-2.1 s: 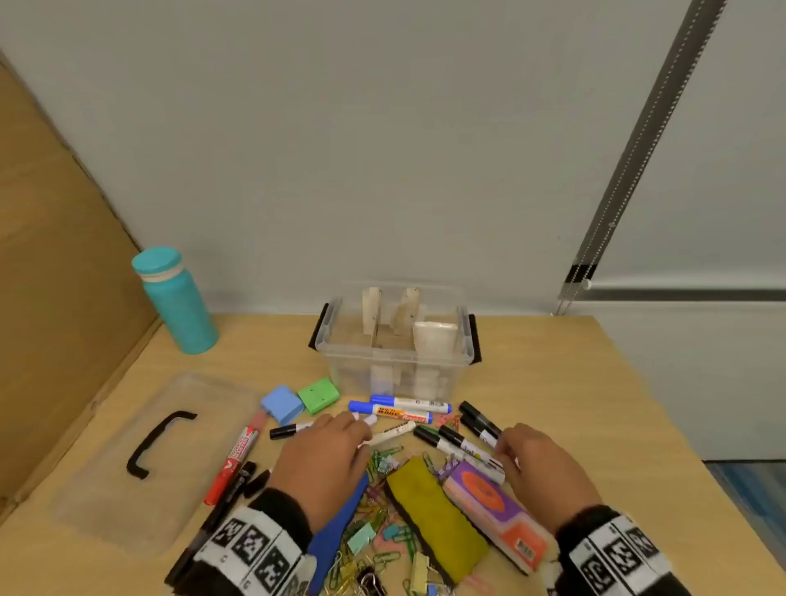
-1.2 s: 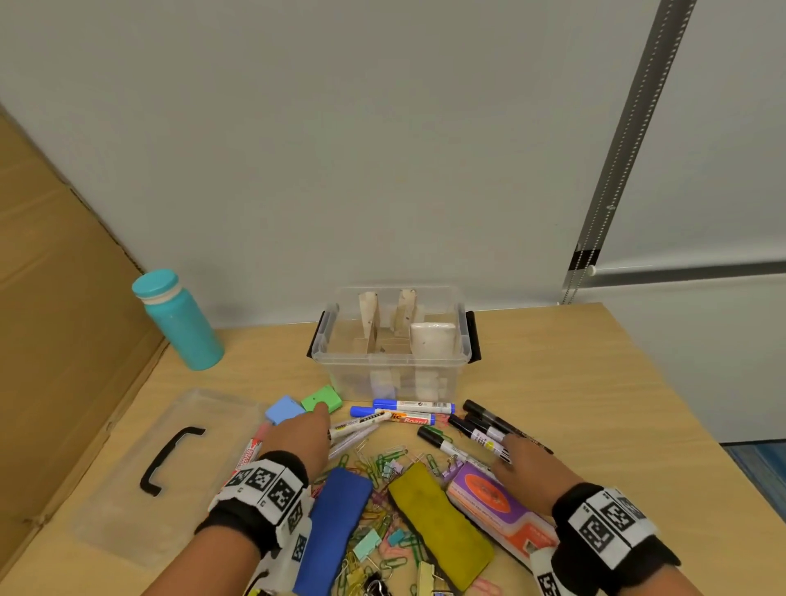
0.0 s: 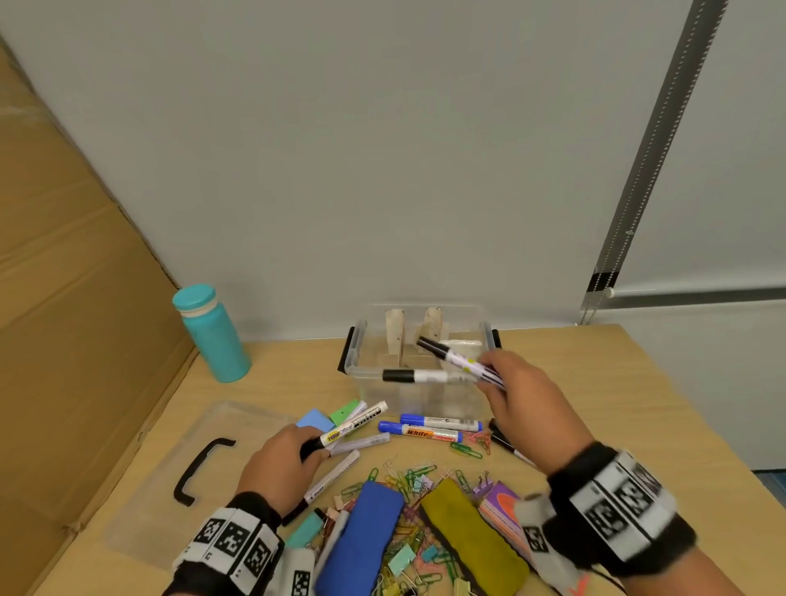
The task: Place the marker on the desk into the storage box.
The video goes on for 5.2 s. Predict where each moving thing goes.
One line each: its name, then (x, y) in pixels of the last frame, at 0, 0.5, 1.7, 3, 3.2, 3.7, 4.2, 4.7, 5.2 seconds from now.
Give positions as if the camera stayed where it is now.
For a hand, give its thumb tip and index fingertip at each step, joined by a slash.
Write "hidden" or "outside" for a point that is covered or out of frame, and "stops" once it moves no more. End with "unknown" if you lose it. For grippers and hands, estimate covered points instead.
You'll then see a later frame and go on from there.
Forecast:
white whiteboard marker with black cap: (346, 428) (325, 428) (328, 408) (390, 358) (390, 360) (390, 360) (390, 360) hidden hidden
pair of black-capped white markers: (452, 366) (373, 318) (372, 359) (372, 359) (372, 359) (372, 359) (372, 359) (372, 359) hidden
blue-capped marker with orange label: (420, 431) (420, 431) (420, 431) (420, 431) (420, 431) (432, 435) (419, 433) (350, 397) (380, 326)
blue-capped white marker: (441, 421) (441, 421) (441, 421) (441, 421) (441, 421) (444, 424) (454, 414) (441, 366) (433, 364)
left hand: (326, 442)/(330, 435) (306, 443)/(311, 433) (318, 430)/(323, 426) (375, 339)/(372, 348) (375, 393)/(377, 399) (391, 432)/(405, 415) (384, 440)/(387, 415) (332, 414)/(338, 398) (377, 332)/(365, 336)
right hand: (478, 378)/(470, 369) (405, 323)/(391, 318) (442, 343)/(445, 317) (464, 388)/(494, 349) (486, 404)/(496, 372) (471, 428)/(469, 417) (463, 409)/(468, 404) (436, 323)/(434, 316) (425, 377)/(425, 347)

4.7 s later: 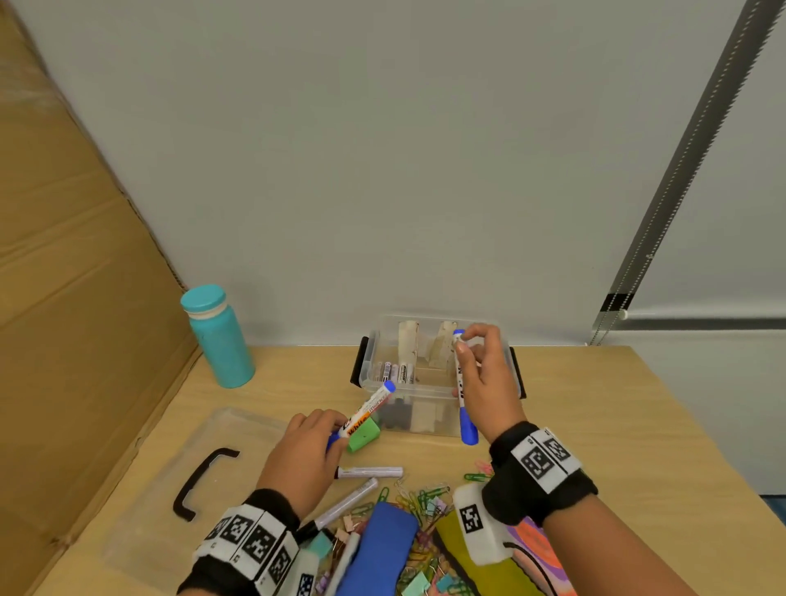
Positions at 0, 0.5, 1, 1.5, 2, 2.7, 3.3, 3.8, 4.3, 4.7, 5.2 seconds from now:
blue-capped marker with orange label: (364, 413) (395, 338) (387, 383) (387, 383) (387, 383) (387, 383) hidden hidden hidden hidden hidden
blue-capped white marker: (463, 386) (451, 382) (407, 355) (406, 383) stops
all-black marker: hidden hidden hidden hidden (537, 463) (555, 393) (396, 368) stops
slim white marker with black cap: (370, 472) (370, 472) (370, 472) (370, 472) (388, 482) (365, 445) (332, 438) (366, 393) (378, 377) (384, 368) (384, 368)
slim white marker with black cap: (340, 507) (340, 507) (340, 507) (340, 507) (340, 507) (340, 507) (340, 507) (340, 507) (340, 507) (340, 507) (350, 492)
slim white marker with black cap: hidden hidden hidden hidden (549, 493) (549, 493) (549, 493) (549, 493) (540, 481) (534, 480) (539, 406)
left hand: (348, 431)/(353, 414) (395, 346)/(381, 349) (373, 366)/(366, 342) (365, 365)/(355, 343) (360, 455)/(373, 451) (349, 453)/(354, 441) (325, 452)/(332, 435) (361, 409)/(363, 386) (388, 352)/(386, 364) (338, 476)/(338, 482) (335, 501)/(334, 498)
right hand: (462, 342)/(460, 335) (446, 397)/(446, 365) (409, 361)/(399, 344) (457, 418)/(439, 404) (572, 477)/(565, 467) (561, 390)/(556, 379) (405, 336)/(418, 322) (547, 447)/(549, 434) (551, 487)/(551, 473) (546, 487)/(549, 471) (548, 415)/(545, 410)

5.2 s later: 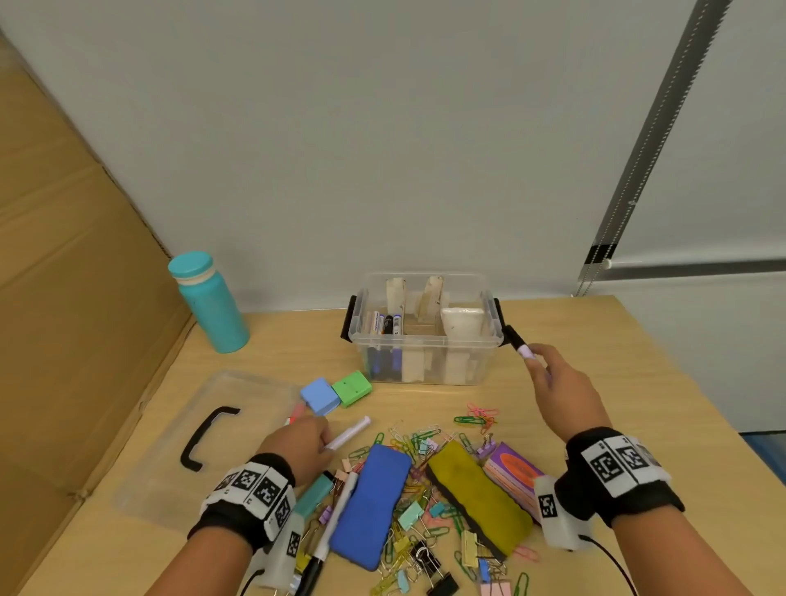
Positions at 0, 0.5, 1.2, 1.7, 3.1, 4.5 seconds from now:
slim white marker with black cap: (346, 435) (279, 391) (300, 381) (364, 309) hidden hidden
slim white marker with black cap: (521, 347) (434, 307) (381, 319) hidden hidden hidden
red and black marker pair: hidden (270, 461) (270, 461) hidden (272, 458) (283, 430)
teal highlighter with black cap: (313, 496) (313, 496) (313, 496) (313, 496) (313, 496) (301, 520)
thick white marker with black cap: (329, 530) (329, 530) (329, 530) (329, 530) (329, 530) (293, 495)
left hand: (334, 445)/(332, 443) (279, 410)/(276, 412) (299, 407)/(300, 402) (368, 323)/(369, 307) (282, 488)/(263, 482) (283, 457)/(268, 442)
right hand: (529, 354)/(527, 351) (449, 306)/(449, 298) (389, 296)/(391, 296) (463, 333)/(491, 310) (325, 487)/(320, 494) (324, 506)/(314, 482)

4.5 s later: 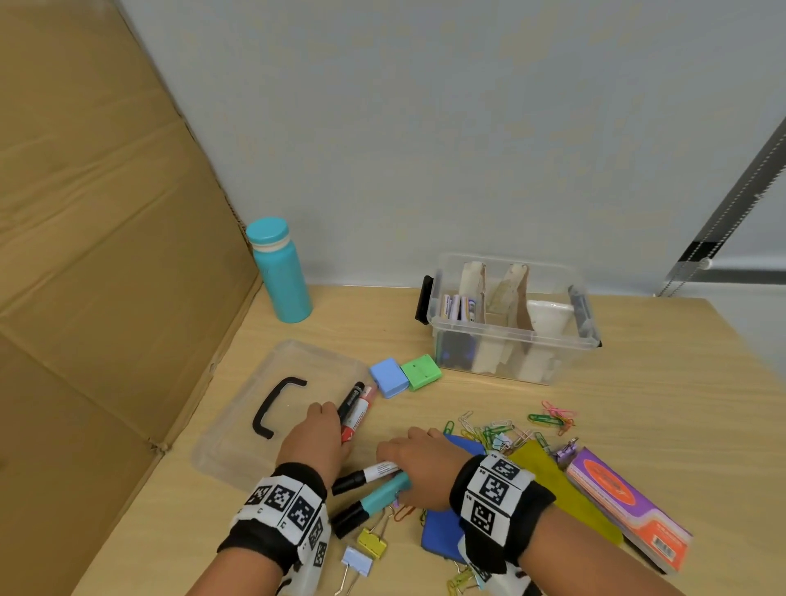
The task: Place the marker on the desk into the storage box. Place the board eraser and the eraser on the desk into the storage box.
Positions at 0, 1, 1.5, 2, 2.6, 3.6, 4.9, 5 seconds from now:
red and black marker pair: (355, 409) (426, 283) (470, 306) (465, 317) stops
teal highlighter with black cap: (373, 501) (497, 417) (511, 421) (510, 398) (464, 286) hidden (458, 314) (458, 314)
thick white marker with black cap: (366, 476) (504, 377) (512, 383) (526, 354) (565, 319) (452, 279) (450, 311) (450, 311)
blue board eraser with dark back: (445, 522) (445, 522) (445, 522) (445, 522) (445, 522) (445, 522) (466, 502) (464, 497)
yellow board eraser with dark back: (565, 492) (565, 492) (565, 492) (565, 492) (565, 492) (565, 492) (536, 483) (537, 483)
left hand: (352, 435)/(335, 418) (426, 300)/(411, 306) (477, 292)/(457, 302) (480, 348)/(481, 343) (464, 288)/(442, 293) (450, 315)/(438, 284) (487, 492)/(458, 433) (483, 491)/(456, 433)
right hand: (397, 491)/(385, 464) (503, 412)/(515, 411) (513, 415)/(521, 408) (516, 391)/(523, 392) (568, 353)/(575, 304) (458, 292)/(459, 290) (518, 499)/(508, 440) (515, 494)/(507, 437)

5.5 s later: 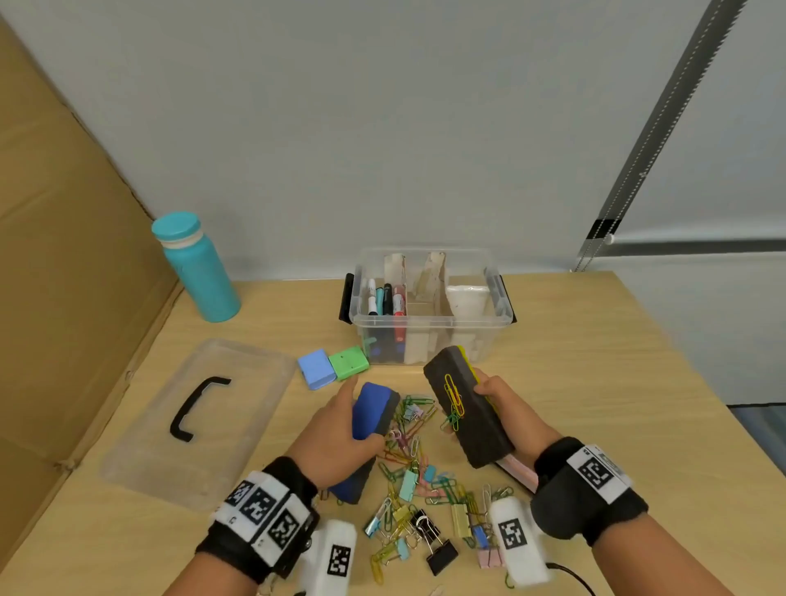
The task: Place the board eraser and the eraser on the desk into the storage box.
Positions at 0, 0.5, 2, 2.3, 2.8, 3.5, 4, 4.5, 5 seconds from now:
blue board eraser with dark back: (365, 437) (340, 382) (347, 388) (349, 380) (351, 381) (344, 374) (333, 390) (357, 393) (360, 395)
yellow board eraser with dark back: (468, 406) (441, 392) (396, 445) (398, 451) (395, 448) (409, 459) (430, 386) (390, 390) (384, 394)
left hand: (383, 434)/(359, 371) (337, 375)/(346, 327) (340, 376)/(362, 359) (338, 366)/(360, 349) (341, 365)/(364, 351) (329, 358)/(350, 340) (328, 371)/(347, 360) (364, 372)/(384, 354) (391, 384)/(386, 358)
right hand: (471, 384)/(445, 369) (436, 371)/(415, 372) (393, 483)/(386, 424) (399, 489)/(391, 434) (395, 491)/(385, 433) (409, 495)/(391, 428) (431, 367)/(407, 353) (412, 355)/(388, 348) (391, 356)/(385, 346)

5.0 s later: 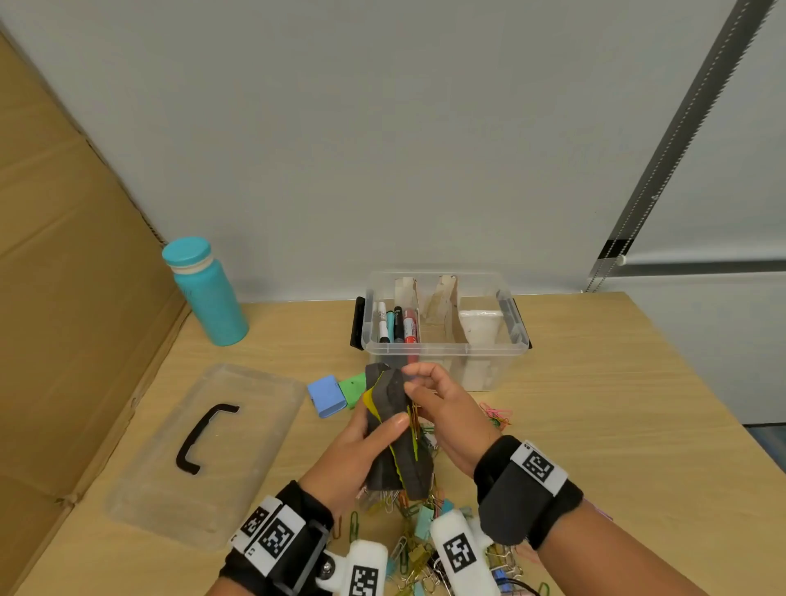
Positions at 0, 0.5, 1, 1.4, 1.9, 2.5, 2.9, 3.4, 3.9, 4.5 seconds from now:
blue board eraser with dark back: (376, 430) (357, 431) (361, 435) (386, 439) (373, 421) (355, 409) (353, 426) (331, 429) (326, 424) (318, 425)
yellow board eraser with dark back: (404, 433) (384, 436) (391, 435) (414, 437) (397, 420) (376, 411) (376, 428) (354, 430) (350, 424) (342, 424)
purple and orange board eraser: (543, 478) (543, 478) (543, 478) (543, 478) (543, 478) (543, 478) (513, 465) (462, 375) (485, 267) (429, 273)
left hand: (406, 416)/(400, 387) (383, 404)/(395, 394) (385, 401)/(398, 401) (410, 402)/(412, 396) (392, 383)/(399, 382) (373, 377)/(382, 377) (380, 403)/(383, 392) (364, 404)/(362, 397) (361, 400)/(360, 391) (353, 399)/(353, 390)
right hand: (406, 385)/(399, 375) (418, 443)/(413, 442) (420, 445)/(416, 444) (430, 444)/(427, 438) (416, 438)/(399, 396) (448, 459)/(433, 444) (502, 474)/(517, 432) (474, 379)/(473, 352) (535, 248)/(526, 255) (453, 258)/(450, 241)

